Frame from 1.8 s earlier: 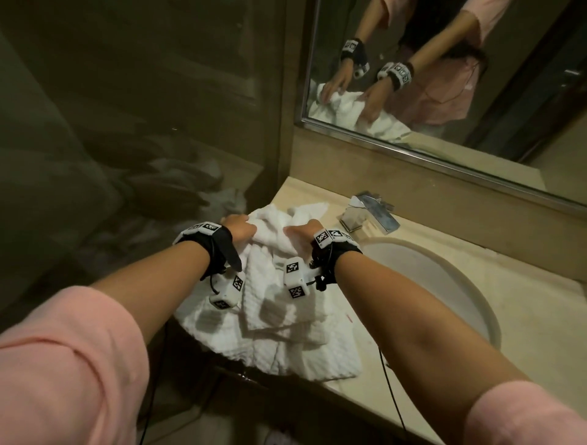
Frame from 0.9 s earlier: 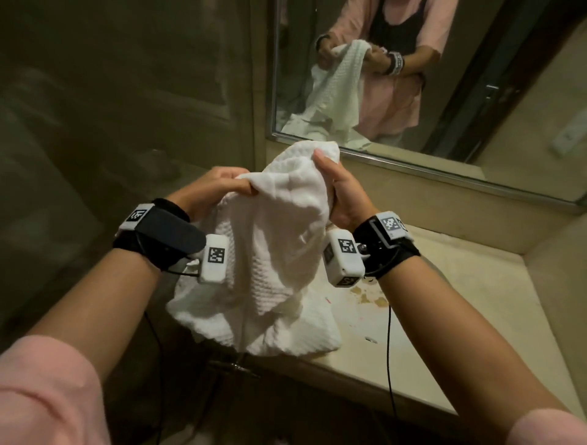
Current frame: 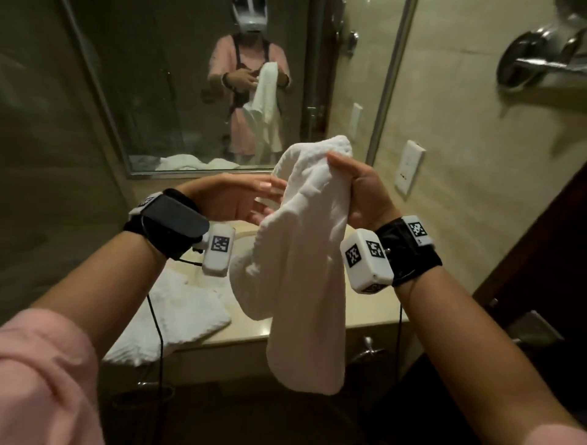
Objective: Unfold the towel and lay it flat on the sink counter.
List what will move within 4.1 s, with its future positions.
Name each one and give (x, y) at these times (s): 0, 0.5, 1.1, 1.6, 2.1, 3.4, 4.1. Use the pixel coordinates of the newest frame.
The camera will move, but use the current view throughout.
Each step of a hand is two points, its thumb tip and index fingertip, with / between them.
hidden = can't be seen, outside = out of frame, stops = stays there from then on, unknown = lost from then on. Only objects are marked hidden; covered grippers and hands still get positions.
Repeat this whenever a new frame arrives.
white textured hand towel: (303, 261) (376, 264) (366, 282) (327, 274) (309, 300) (326, 317) (334, 315)
left hand: (278, 191)/(292, 193) (347, 246)/(352, 250) (335, 191)/(343, 198) (359, 176)/(360, 183) (335, 188)/(336, 196) (325, 218)/(330, 219) (285, 213)/(257, 217)
right hand: (326, 156)/(302, 165) (421, 177)/(402, 170) (410, 222)/(405, 217) (347, 222)/(355, 191) (353, 237)/(348, 235) (385, 294)/(391, 304) (419, 262)/(429, 250)

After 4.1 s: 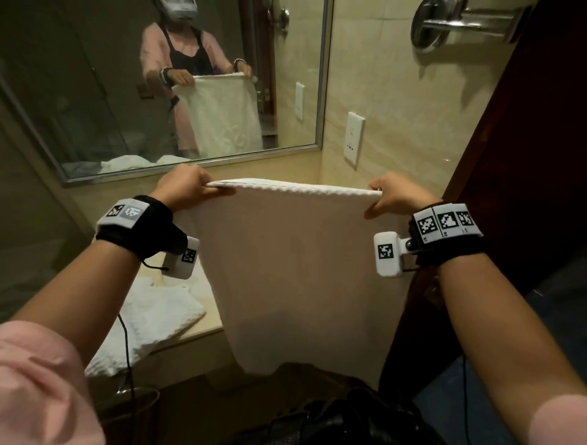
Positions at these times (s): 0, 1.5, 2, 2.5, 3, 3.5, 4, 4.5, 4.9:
white textured hand towel: (298, 280) (267, 222) (264, 216) (274, 239) (276, 241) (273, 244) (272, 248) (272, 242) (274, 239)
left hand: (235, 191)/(210, 201) (218, 156)/(200, 159) (220, 169)/(211, 170) (217, 193)/(216, 198) (219, 207)/(218, 209) (209, 211)/(203, 210) (203, 213)/(198, 216) (206, 213)/(200, 213) (220, 215)/(220, 209)
right hand: (367, 218)/(374, 205) (329, 144)/(326, 145) (314, 157)/(314, 157) (306, 183)/(307, 183) (308, 188)/(310, 187) (301, 200)/(304, 197) (293, 206)/(303, 199) (299, 196)/(309, 188) (299, 189)/(310, 187)

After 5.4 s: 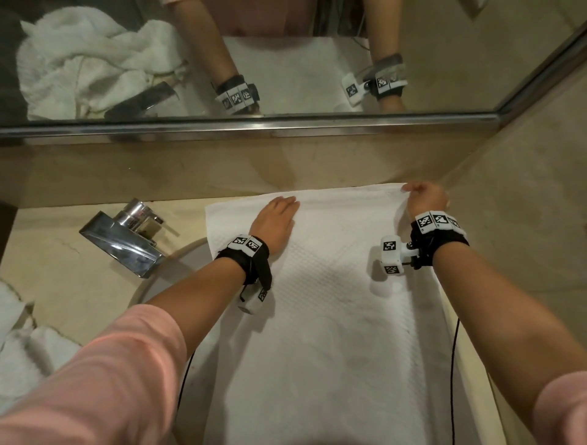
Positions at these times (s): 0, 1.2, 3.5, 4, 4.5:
white textured hand towel: (328, 307) (325, 321) (342, 378) (343, 373) (343, 354)
left hand: (291, 220)/(297, 202) (279, 241)/(285, 217) outside outside/(204, 438) outside/(185, 422)
right hand: (420, 195)/(400, 191) (389, 253)/(402, 238) outside outside outside/(493, 434)

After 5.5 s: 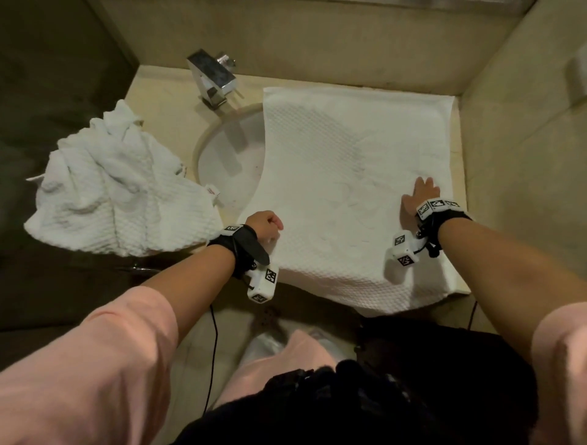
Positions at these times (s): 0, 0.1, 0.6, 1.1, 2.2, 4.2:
left hand: (273, 234)/(281, 230) (274, 236)/(281, 232) (274, 235)/(281, 234) (274, 236)/(281, 234) (274, 236)/(280, 233) (263, 205)/(262, 203)
right hand: (407, 195)/(421, 180) (405, 202)/(418, 184) (432, 278)/(449, 278) (420, 292)/(423, 300) (433, 303)/(427, 303) (424, 246)/(424, 252)

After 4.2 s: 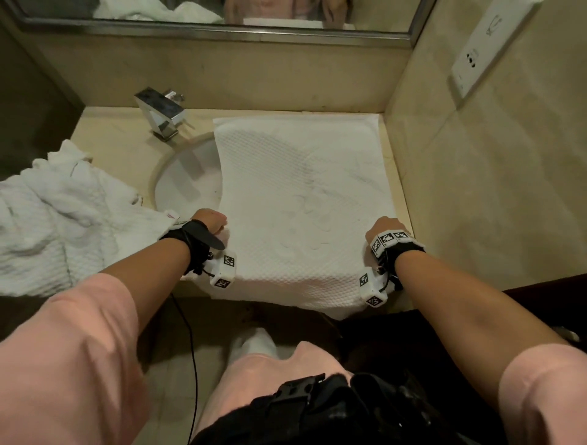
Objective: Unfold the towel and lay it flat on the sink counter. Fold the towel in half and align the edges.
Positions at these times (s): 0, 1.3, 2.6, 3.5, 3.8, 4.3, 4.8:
white textured hand towel: (305, 206) (300, 209) (303, 194) (319, 189) (321, 188) (331, 196) (344, 190)
left hand: (224, 222)/(223, 221) (227, 176)/(222, 182) (223, 158)/(227, 154) (267, 121)/(262, 112) (301, 113)/(298, 101) (336, 118)/(339, 103) (358, 110)/(359, 96)
right hand: (375, 238)/(375, 242) (304, 170)/(303, 172) (220, 221)/(218, 227) (268, 213)/(279, 213) (298, 207)/(293, 217) (352, 211)/(348, 225) (361, 208)/(375, 233)

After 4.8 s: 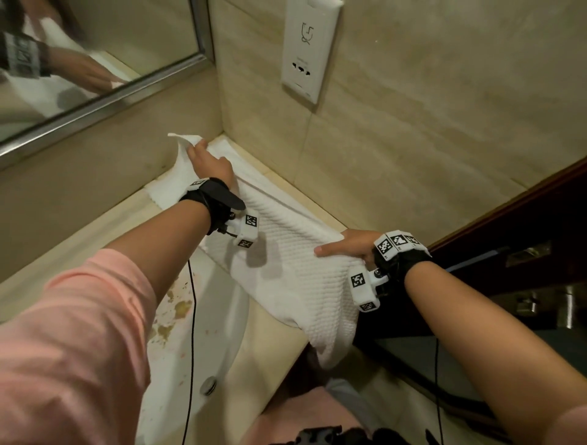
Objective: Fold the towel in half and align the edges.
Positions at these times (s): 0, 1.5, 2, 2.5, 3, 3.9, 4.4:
white textured hand towel: (275, 243) (262, 241) (261, 237) stops
left hand: (217, 157)/(204, 141) (170, 183)/(164, 181) (153, 183)/(147, 189) (155, 186)/(148, 191) (149, 190)/(142, 192) (184, 201)/(182, 185) (198, 211)/(188, 183)
right hand: (312, 252)/(325, 252) (218, 176)/(217, 160) (231, 147)/(234, 146) (226, 149)/(234, 148) (228, 149)/(233, 146) (229, 147)/(230, 146) (226, 148)/(234, 149)

